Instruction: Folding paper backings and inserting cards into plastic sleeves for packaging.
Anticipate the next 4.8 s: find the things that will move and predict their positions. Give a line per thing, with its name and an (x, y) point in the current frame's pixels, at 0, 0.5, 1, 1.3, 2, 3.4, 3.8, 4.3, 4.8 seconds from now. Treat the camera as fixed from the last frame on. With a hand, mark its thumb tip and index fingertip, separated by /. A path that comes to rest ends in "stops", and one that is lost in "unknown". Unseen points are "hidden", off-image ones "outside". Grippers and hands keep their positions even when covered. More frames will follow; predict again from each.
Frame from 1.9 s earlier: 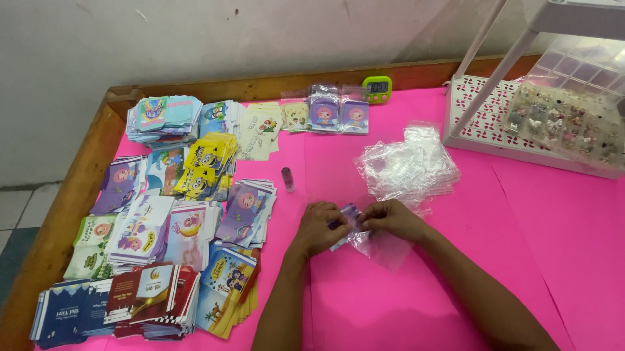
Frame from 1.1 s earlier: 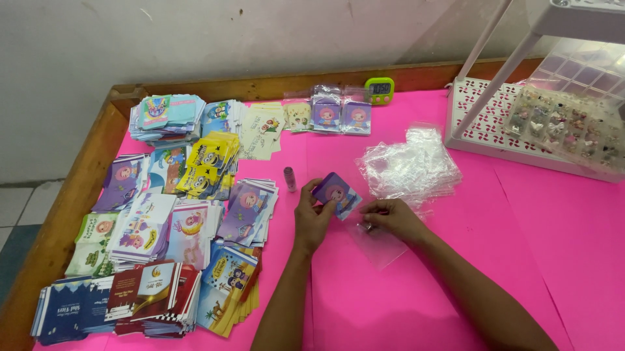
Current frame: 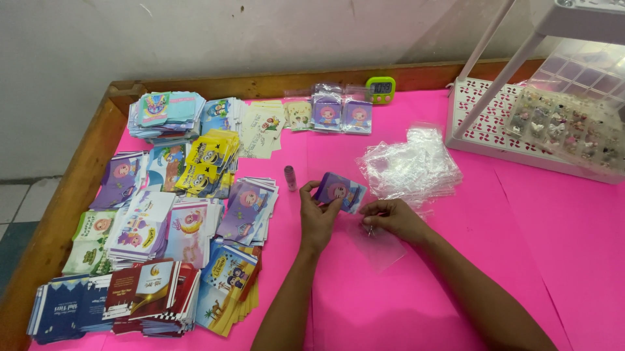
folded purple cartoon envelope: (342, 193) (348, 203) (346, 209) (349, 211) (363, 207) (362, 213) (364, 213) (367, 221) (364, 217)
clear plastic sleeve: (377, 242) (379, 242) (382, 239) (382, 238) (373, 228) (370, 228) (368, 225) (368, 226) (365, 220)
left hand: (340, 201)/(320, 183) (345, 213)/(334, 182) (341, 218)/(338, 181) (339, 220)/(343, 184) (352, 215)/(343, 183) (351, 212)/(347, 195) (351, 213)/(343, 192) (353, 212)/(352, 201) (347, 207)/(347, 198)
right hand: (362, 224)/(359, 213) (361, 221)/(357, 211) (363, 218)/(359, 206) (364, 220)/(361, 208) (365, 209)/(365, 200) (367, 223)/(362, 203) (367, 227)/(360, 213) (367, 227)/(362, 215) (365, 225)/(362, 218)

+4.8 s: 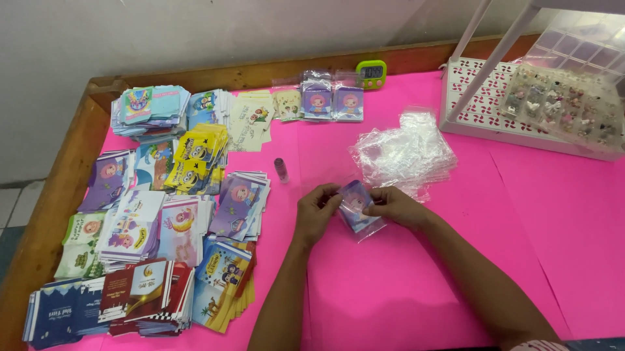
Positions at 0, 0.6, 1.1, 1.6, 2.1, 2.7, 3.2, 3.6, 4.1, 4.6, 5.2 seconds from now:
folded purple cartoon envelope: (357, 207) (359, 209) (361, 211) (364, 213) (368, 217) (357, 206) (355, 204) (351, 199) (355, 186) (345, 181) (329, 174)
clear plastic sleeve: (358, 210) (359, 209) (360, 209) (362, 211) (366, 213) (355, 203) (353, 200) (348, 194) (355, 183) (345, 175) (327, 169)
left hand: (339, 197)/(339, 188) (343, 198)/(342, 187) (344, 199)/(343, 191) (347, 200)/(346, 193) (354, 205)/(352, 198) (339, 194)/(340, 187) (338, 195)/(337, 182) (327, 189)/(314, 169) (334, 195)/(320, 168) (329, 193)/(316, 169) (321, 192)/(316, 169)
right hand: (359, 215)/(355, 208) (359, 218)/(356, 209) (358, 220)/(356, 210) (358, 217)/(355, 208) (358, 216)/(355, 205) (360, 209)/(356, 198) (362, 206)/(358, 199) (365, 205)/(360, 199) (362, 203)/(360, 195) (360, 203)/(362, 195) (360, 185)/(356, 184)

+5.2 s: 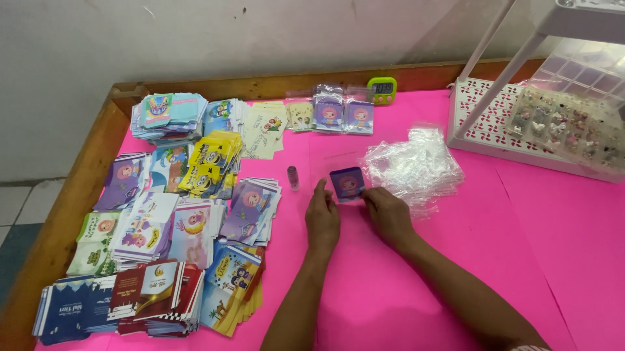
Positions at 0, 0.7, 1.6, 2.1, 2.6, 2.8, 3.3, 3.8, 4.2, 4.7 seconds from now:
folded purple cartoon envelope: (348, 183) (381, 117) (360, 94) stops
clear plastic sleeve: (347, 178) (381, 112) (362, 90) stops
unfolded purple envelope with white back: (248, 212) (248, 212) (248, 212) (248, 212) (262, 197) (260, 203) (263, 204) (348, 199) (342, 197) (338, 202)
left hand: (329, 203)/(324, 181) (331, 205)/(339, 196) (328, 199)/(337, 192) (343, 199)/(350, 193) (342, 202)/(349, 197) (340, 203)/(346, 199) (341, 204)/(347, 198) (314, 206)/(321, 200) (297, 186)/(264, 167) (296, 182)/(284, 165)
right hand: (367, 198)/(363, 197) (369, 146)/(368, 145) (370, 137)/(376, 119) (282, 206)/(267, 194) (274, 207)/(276, 211) (271, 221)/(265, 208) (285, 209)/(280, 213) (368, 193)/(376, 171) (361, 195)/(361, 170) (343, 208)/(345, 196)

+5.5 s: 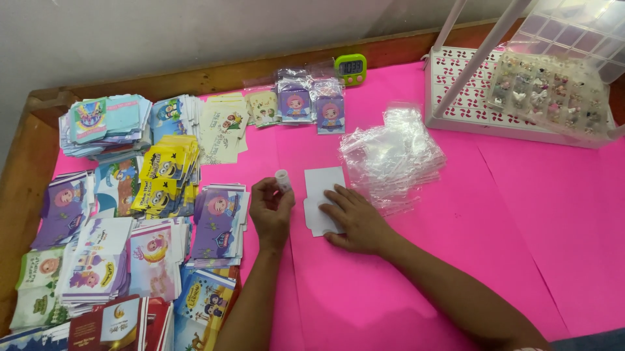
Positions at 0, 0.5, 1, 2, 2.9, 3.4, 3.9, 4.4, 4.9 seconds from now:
purple glue stick: (283, 182) (294, 186) (289, 187) (312, 197) (337, 211) (334, 212) (329, 214) (323, 218) (319, 217)
left hand: (290, 194)/(273, 180) (305, 196)/(293, 180) (300, 195)/(289, 177) (322, 207)/(314, 184) (342, 219)/(351, 203) (338, 219)/(349, 203) (328, 220)/(340, 204) (323, 221)/(334, 207) (316, 221)/(327, 208)
right hand: (323, 235)/(320, 207) (327, 234)/(315, 212) (321, 233)/(315, 229) (342, 204)/(337, 198) (341, 208)/(337, 201) stops

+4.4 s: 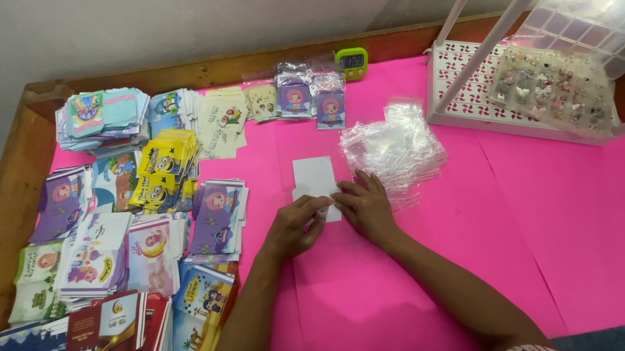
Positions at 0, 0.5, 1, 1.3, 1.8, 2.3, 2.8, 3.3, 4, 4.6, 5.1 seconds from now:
purple glue stick: (320, 213) (314, 212) (304, 213) (298, 215) (267, 188) (268, 188) (272, 189) (293, 202) (319, 206) (322, 208) (315, 210)
left hand: (322, 216)/(333, 202) (315, 216)/(326, 203) (304, 220)/(315, 206) (299, 220)/(306, 205) (262, 191)/(259, 175) (275, 191)/(264, 178) (278, 187)/(269, 180) (301, 204)/(295, 197) (326, 215)/(322, 190) (328, 214)/(333, 194) (319, 216)/(326, 197)
right hand: (337, 203)/(334, 196) (337, 203)/(334, 196) (341, 200)/(333, 195) (358, 192)/(338, 173) (343, 197)/(334, 193) (330, 206)/(328, 196) (326, 211)/(326, 194) (330, 204)/(332, 190) stops

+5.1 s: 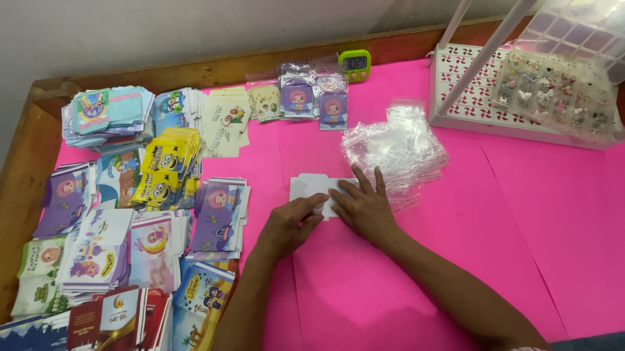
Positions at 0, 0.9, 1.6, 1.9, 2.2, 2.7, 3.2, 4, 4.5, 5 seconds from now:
purple glue stick: (316, 210) (306, 208) (298, 208) (295, 207) (287, 214) (268, 188) (253, 182) stops
left hand: (320, 216)/(327, 197) (310, 216)/(316, 195) (301, 214)/(308, 193) (299, 213)/(305, 196) (289, 214)/(289, 210) (268, 194)/(263, 170) (259, 184)/(237, 166) (294, 199)/(290, 205) (284, 194)/(287, 184) (283, 209)/(289, 171)
right hand: (333, 205)/(332, 192) (333, 205)/(331, 192) (332, 204)/(331, 192) (332, 204)/(331, 192) (333, 205)/(331, 192) (331, 204)/(331, 191) (321, 224)/(332, 191) (323, 220)/(334, 190) stops

